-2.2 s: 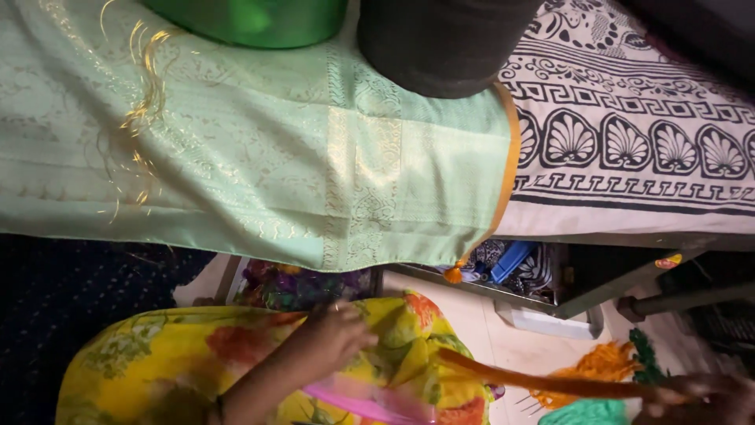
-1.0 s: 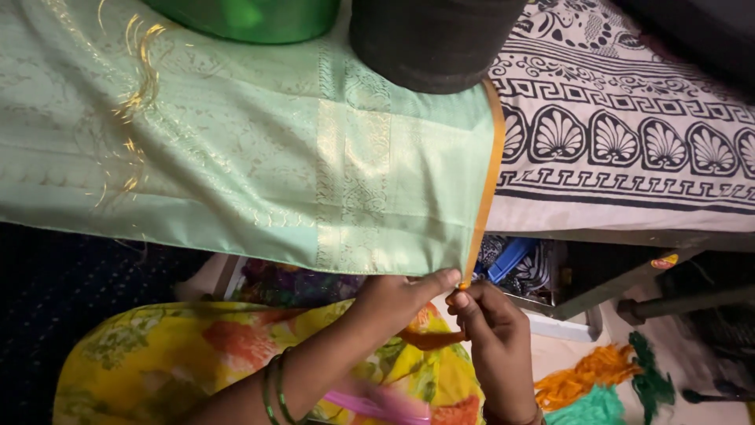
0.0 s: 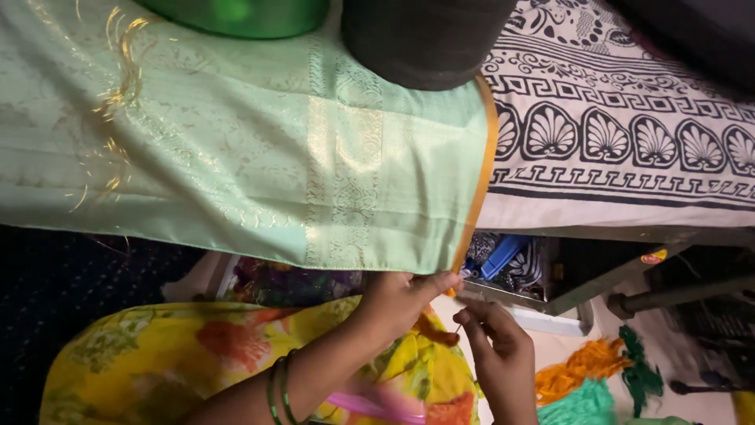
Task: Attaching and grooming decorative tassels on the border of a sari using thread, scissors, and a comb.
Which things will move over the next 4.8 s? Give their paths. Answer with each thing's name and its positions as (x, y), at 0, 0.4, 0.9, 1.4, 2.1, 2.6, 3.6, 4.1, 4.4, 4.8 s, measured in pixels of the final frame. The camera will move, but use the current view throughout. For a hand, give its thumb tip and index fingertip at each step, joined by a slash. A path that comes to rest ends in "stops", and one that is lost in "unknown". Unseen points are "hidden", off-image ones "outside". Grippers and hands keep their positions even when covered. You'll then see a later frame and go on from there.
mint green sari with orange border: (254, 146) (269, 141) (264, 140) (265, 141) (268, 142) (270, 144) (278, 137) (278, 137) (276, 140) (282, 144)
orange thread bundle with needle: (439, 334) (434, 317) (446, 300) (439, 304) (439, 301) (440, 299) (577, 237) (498, 271) (470, 284) (436, 298)
left hand: (455, 277)/(456, 268) (431, 277)/(438, 277) (432, 295)/(436, 286) (431, 294)/(437, 288) (443, 290)/(450, 285) (436, 278)/(457, 282) (432, 255)/(438, 270) (435, 283)/(441, 275) (437, 289)/(450, 269) (434, 295)/(445, 303)
right hand: (462, 318)/(458, 310) (456, 303)/(453, 292) (452, 301)/(447, 295) (447, 295)/(450, 288) (446, 290)/(446, 279) (472, 276)/(484, 276) (702, 340)/(705, 328) unknown

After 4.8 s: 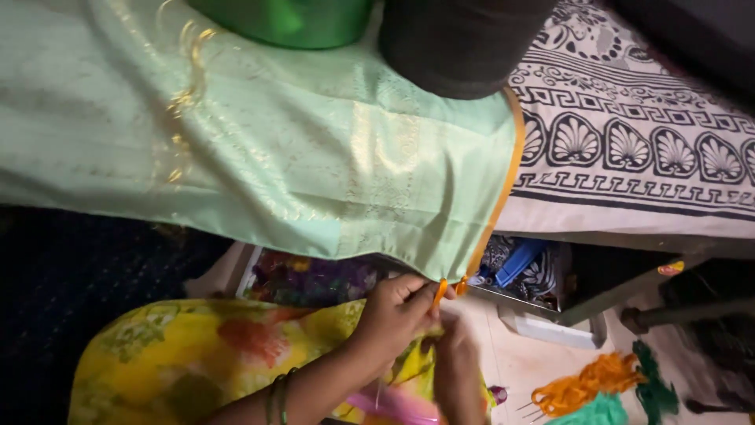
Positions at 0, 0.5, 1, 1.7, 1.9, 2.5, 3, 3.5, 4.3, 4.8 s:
mint green sari with orange border: (290, 145) (293, 142) (314, 145) (311, 129) (306, 133) (310, 132) (306, 138) (304, 149) stops
orange thread bundle with needle: (439, 295) hidden hidden (426, 300) (397, 324) (417, 306) (438, 288) (439, 294) (411, 299) (412, 300)
pink comb: (393, 405) (393, 405) (379, 397) (499, 352) (517, 347) (492, 355) (440, 373) (324, 316) (324, 316) (334, 315)
left hand: (437, 290)/(448, 299) (437, 275)/(429, 240) (448, 265)/(444, 268) (452, 274)/(455, 273) (449, 276)/(450, 277) (444, 271)/(448, 270) (445, 269)/(447, 268) (435, 301)/(438, 302) (404, 287)/(404, 275) (339, 323)/(327, 320)
right hand: (438, 329)/(425, 316) (454, 277)/(440, 275) (379, 418)/(370, 388) (497, 347)/(478, 320) (508, 326)/(491, 306) (488, 349)/(475, 337) (433, 377)/(429, 363) (459, 276)/(443, 279) (453, 278)/(442, 279) (446, 277)/(434, 290)

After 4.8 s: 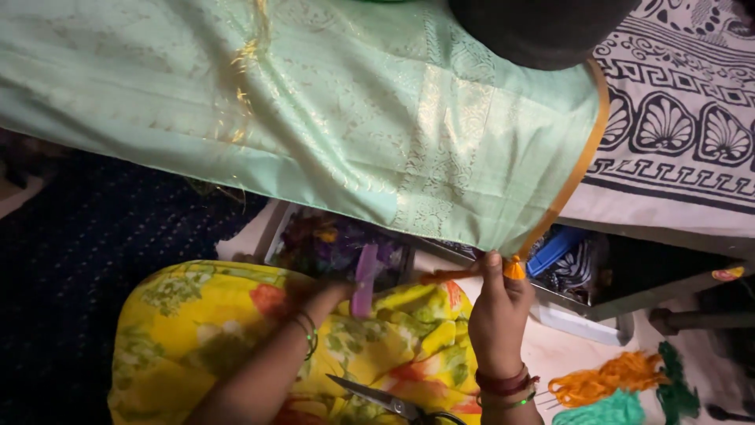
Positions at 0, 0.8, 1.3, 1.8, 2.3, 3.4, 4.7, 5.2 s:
mint green sari with orange border: (357, 109) (374, 103) (365, 96) (362, 95) (381, 95) (392, 99) (369, 93) (364, 94)
orange thread bundle with needle: (453, 276) (463, 277) (496, 253) (505, 256) hidden hidden hidden hidden
pink comb: (365, 281) (411, 348) (411, 348) (411, 348) (364, 283) (460, 368) stops
left hand: (365, 289)/(354, 285) (416, 302)/(424, 292) (501, 257)/(496, 259) (501, 262)/(506, 260) (503, 240)/(505, 227) (510, 236)/(509, 222) (492, 257)/(496, 272) (494, 256)/(496, 271)
right hand: (493, 258)/(478, 270) (507, 256)/(484, 261) (512, 259)/(505, 239) (506, 263)/(481, 263) (421, 314)/(417, 300) (468, 308)/(465, 295) (489, 315)/(476, 318) (484, 304)/(467, 312)

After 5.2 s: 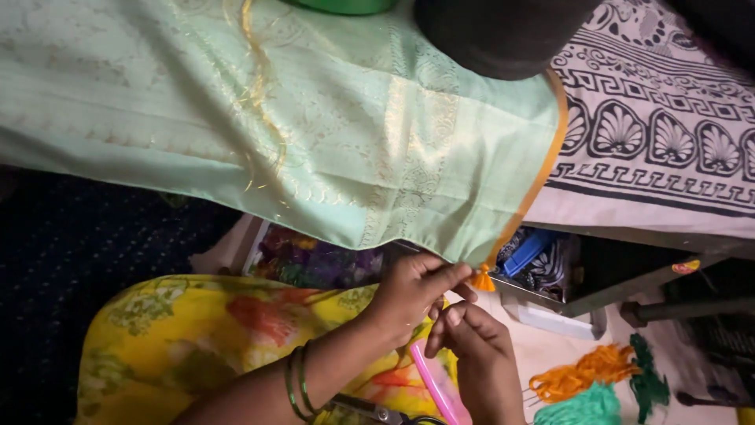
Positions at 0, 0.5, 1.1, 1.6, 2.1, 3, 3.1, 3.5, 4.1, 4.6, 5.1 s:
mint green sari with orange border: (328, 116) (330, 119) (323, 119) (343, 121) (330, 119) (326, 120) (324, 120) (333, 125) (333, 129) (327, 127) (328, 121)
single gold thread strand: (448, 305) (515, 301) (498, 300) (474, 297) (460, 297) (455, 271) (455, 272) (456, 274) (457, 277) (457, 295) (459, 286)
left hand: (462, 270)/(466, 284) (453, 263)/(448, 278) (464, 273)/(469, 285) (467, 273)/(466, 289) (468, 273)/(467, 288) (447, 278)/(452, 267) (438, 281)/(439, 286) (441, 283)/(447, 283) (447, 287)/(450, 284) (442, 285)/(441, 282) (434, 291)/(445, 280)
right hand: (456, 316)/(440, 326) (658, 361)/(642, 365) (531, 341)/(544, 321) (469, 360)/(477, 305) (445, 334)/(466, 298) (491, 288)/(460, 253) (462, 286)/(439, 265) (426, 284)/(405, 269) (473, 271)/(460, 254) (489, 326)/(470, 311) (458, 269)/(444, 259)

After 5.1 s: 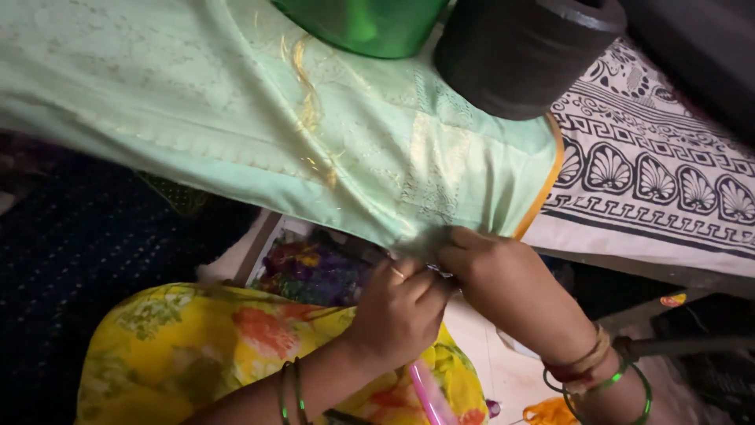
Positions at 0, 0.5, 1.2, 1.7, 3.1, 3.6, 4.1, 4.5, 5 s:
orange thread bundle with needle: (455, 294) (457, 292) (449, 305) (443, 313) (444, 289) (446, 293) (456, 283) (458, 281) hidden
single gold thread strand: (461, 297) (462, 290) (473, 289) (480, 288) (460, 292) (456, 286) (462, 285) (457, 282) (474, 290)
left hand: (439, 298)/(450, 287) (449, 296)/(449, 297) (437, 294)/(447, 280) (462, 289)/(464, 293) (453, 292)/(451, 289) (451, 298)/(442, 294) (465, 293)/(451, 288) (452, 279)/(443, 277) (464, 294)/(465, 288)
right hand: (462, 278)/(450, 268) (488, 304)/(479, 288) (458, 277)/(448, 264) (506, 295)/(506, 281) (471, 290)/(473, 286) (465, 285)/(458, 283) (468, 281)/(460, 284) (465, 281)/(461, 282) (480, 304)/(481, 293)

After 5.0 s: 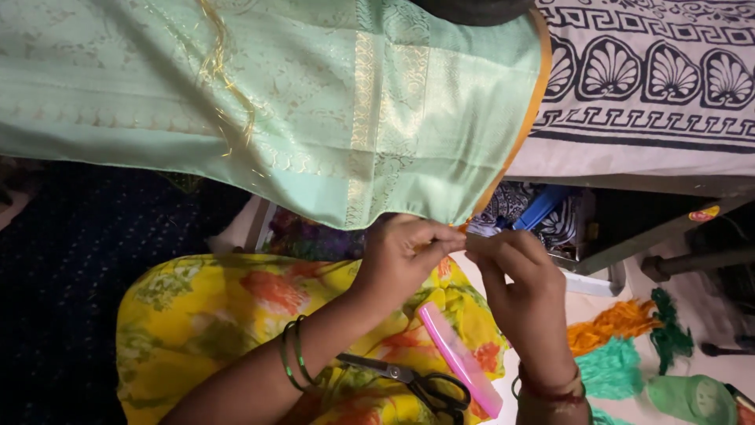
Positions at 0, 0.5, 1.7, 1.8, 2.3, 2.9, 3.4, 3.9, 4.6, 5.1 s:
orange thread bundle with needle: hidden hidden (452, 240) (452, 241) (454, 244) (442, 249) (433, 254) (442, 255) (455, 257) (457, 213)
single gold thread strand: (465, 240) hidden (459, 245) (461, 244) (467, 235) (474, 235) (453, 225) (470, 227) (469, 237) (457, 235)
left hand: (455, 245)/(456, 239) (442, 240)/(435, 239) (452, 274)/(447, 266) (460, 272)/(490, 250) (447, 231)/(445, 227) (460, 236)/(467, 227) (447, 228)/(444, 228) (464, 234)/(462, 234) (450, 215)/(446, 216) (455, 238)/(452, 234)
right hand: (471, 254)/(471, 243) (459, 239)/(457, 221) (469, 245)/(467, 246) (474, 252)/(473, 250) (487, 247)/(477, 236) (484, 248)/(483, 240) (464, 231)/(465, 222) (484, 233)/(484, 221) (499, 239)/(510, 242) (461, 260)/(464, 259)

